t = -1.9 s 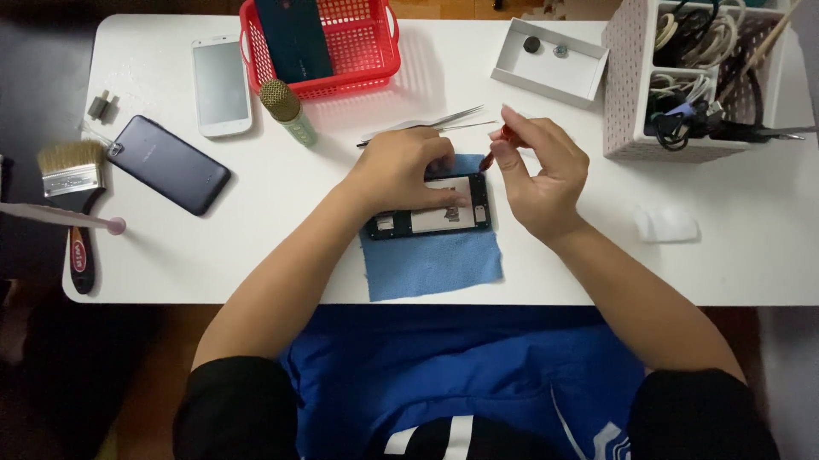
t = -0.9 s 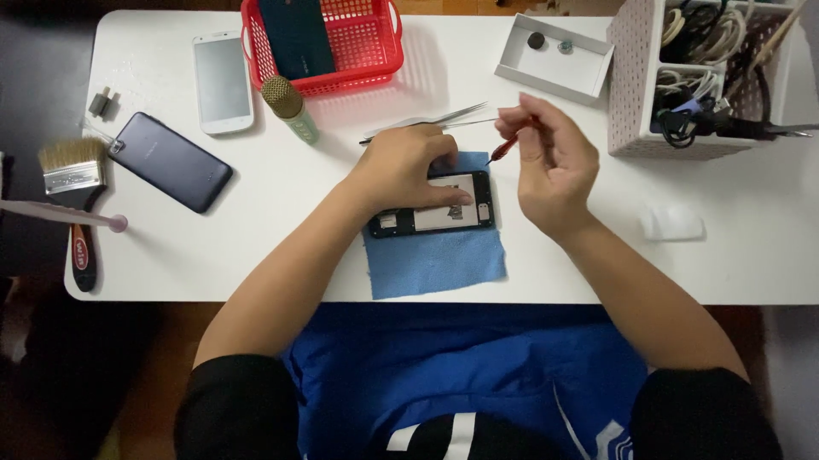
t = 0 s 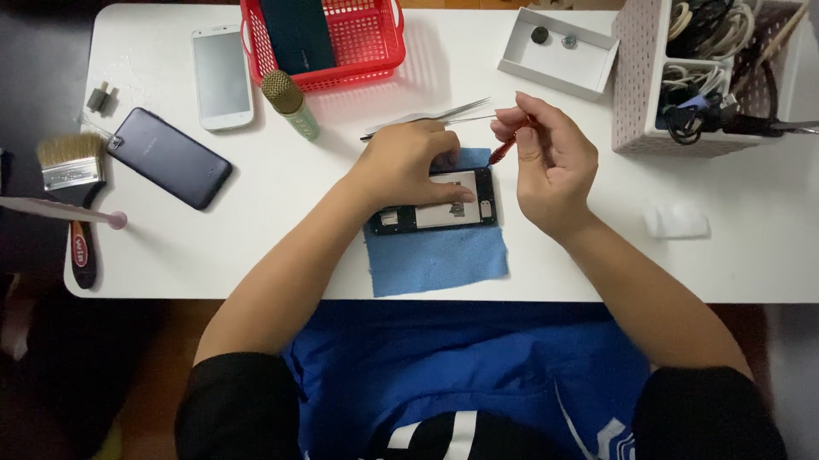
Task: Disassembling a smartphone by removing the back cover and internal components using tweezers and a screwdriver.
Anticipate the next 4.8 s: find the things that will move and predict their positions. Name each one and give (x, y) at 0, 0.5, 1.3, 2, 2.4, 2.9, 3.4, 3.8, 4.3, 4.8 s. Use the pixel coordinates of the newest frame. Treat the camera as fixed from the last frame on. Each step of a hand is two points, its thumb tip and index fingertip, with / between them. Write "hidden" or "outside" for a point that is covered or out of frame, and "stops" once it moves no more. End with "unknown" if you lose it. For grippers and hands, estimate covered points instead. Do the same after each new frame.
right hand: (525, 130)/(515, 103) (494, 138)/(497, 112) (510, 134)/(503, 109) (492, 147)/(504, 119) (494, 141)/(497, 116) (493, 144)/(491, 122) (488, 151)/(488, 128) (493, 145)/(494, 114) (501, 140)/(497, 119) (504, 132)/(504, 108)

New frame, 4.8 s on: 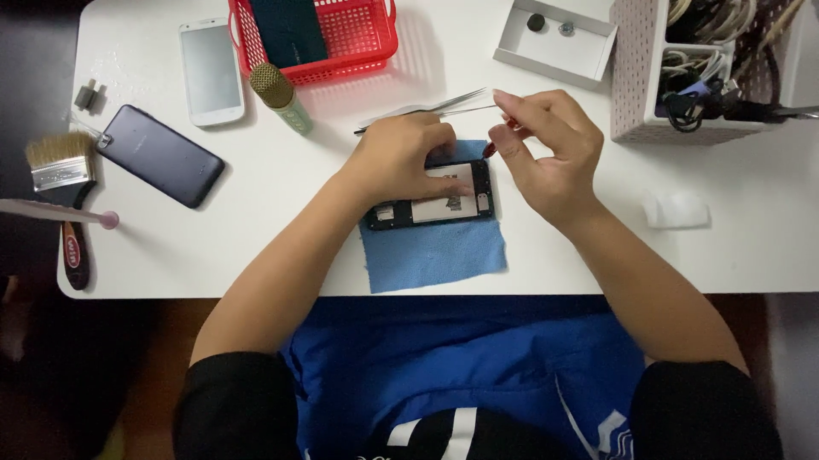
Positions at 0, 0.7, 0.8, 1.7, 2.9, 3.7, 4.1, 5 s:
red precision screwdriver: (500, 135) (503, 128) (501, 127) (499, 128) (500, 148) (482, 153) (480, 152) (489, 142)
right hand: (499, 123)/(499, 98) (507, 118)/(515, 76) (513, 117)/(510, 76) (500, 119)/(508, 81) (482, 167)/(485, 152) (485, 158)/(490, 158) (489, 157)/(493, 158) (499, 139)/(499, 141)

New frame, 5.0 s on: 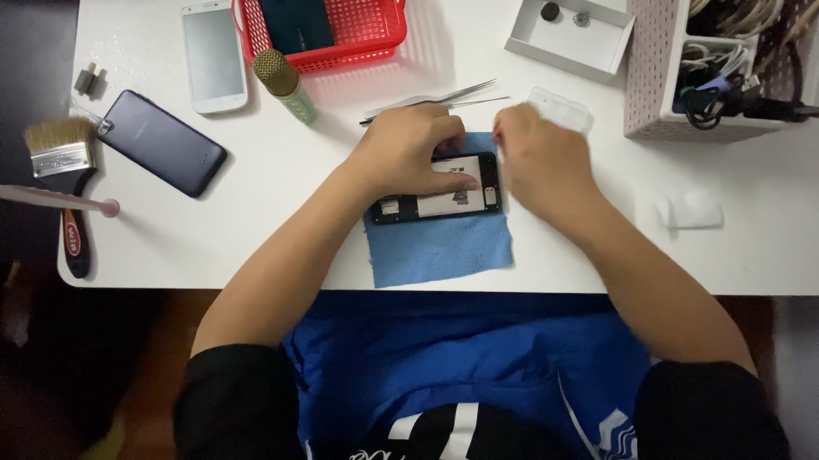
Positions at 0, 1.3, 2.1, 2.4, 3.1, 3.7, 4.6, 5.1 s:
red precision screwdriver: (498, 135) (536, 100) (524, 104) (526, 104) (529, 99) (524, 99) (510, 111) (491, 140)
small clear plastic box: (558, 114) (504, 125) (490, 148) (490, 149) (497, 142) (500, 143) (496, 152) (485, 152)
left hand: (472, 184)/(454, 147) (482, 152)/(486, 110) (480, 166)/(489, 152) (486, 168)/(486, 156) (468, 158)/(495, 140) (480, 151)/(480, 162) (479, 141)/(493, 129) (470, 133)/(478, 139)
right hand: (508, 132)/(507, 134) (525, 99)/(527, 103) (515, 106)/(516, 105) (519, 106)/(520, 105) (524, 103)/(525, 100) (519, 103)/(524, 101) (506, 120)/(510, 113) (499, 147)/(491, 144)

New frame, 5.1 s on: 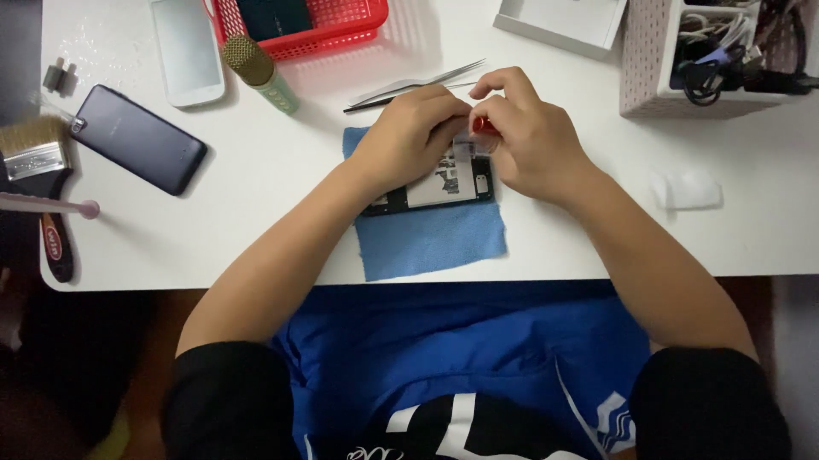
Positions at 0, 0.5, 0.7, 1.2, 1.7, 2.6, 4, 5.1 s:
red precision screwdriver: (482, 125) (514, 130) (515, 141) (541, 105) (539, 76) (554, 81) (504, 105) (501, 116)
small clear plastic box: (473, 139) (487, 134) (493, 134) (523, 100) (545, 112) stops
left hand: (460, 118)/(469, 125) (462, 122)/(466, 120) (462, 122)/(462, 118) (479, 149)/(462, 129) (485, 156)/(470, 129) (471, 205)/(462, 140) (474, 200)/(451, 152) (477, 203)/(451, 153)
right hand: (492, 132)/(483, 130) (470, 152)/(481, 97) (482, 165)/(483, 116) (503, 130)/(529, 59) (502, 87)/(510, 85) (576, 48)/(548, 73) (485, 105)/(509, 49) (494, 103)/(499, 78)

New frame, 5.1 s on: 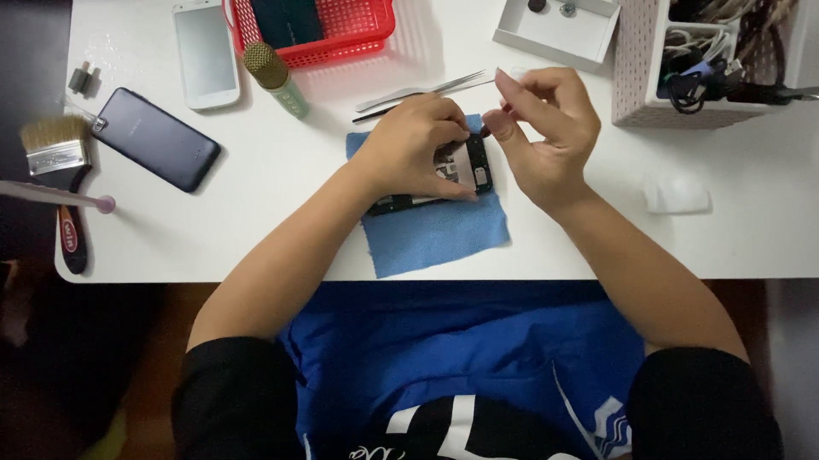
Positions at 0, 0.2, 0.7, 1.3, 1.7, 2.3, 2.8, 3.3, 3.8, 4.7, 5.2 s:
right hand: (493, 105)/(499, 81) (503, 98)/(506, 73) (496, 106)/(498, 85) (506, 104)/(500, 72) (497, 107)/(506, 69) (517, 97)/(508, 62) (516, 99)/(525, 64) (514, 90)/(520, 63) (507, 93)/(522, 65) (496, 103)/(504, 64) (488, 109)/(495, 70)

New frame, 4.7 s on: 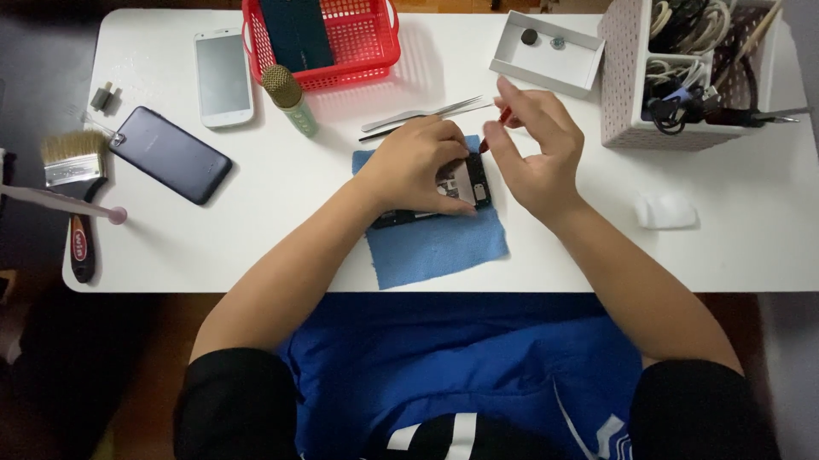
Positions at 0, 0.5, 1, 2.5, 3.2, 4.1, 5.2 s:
red precision screwdriver: (499, 124) (496, 126) (498, 123) (492, 149) (483, 152) (500, 147) (487, 143)
silver metal tweezers: (421, 112) (421, 112) (421, 112) (421, 112) (421, 112) (431, 117) (443, 92)
left hand: (475, 217)/(455, 170) (477, 215)/(457, 169) (475, 217)/(454, 171) (475, 212)/(465, 161) (476, 211)/(464, 163) (418, 121)/(415, 113) (424, 99)/(425, 94)
right hand: (495, 120)/(502, 84) (487, 126)/(494, 89) (486, 123)/(491, 87) (487, 161)/(481, 152) (490, 158)/(487, 159) (492, 154)/(488, 139) (487, 147)/(490, 127)

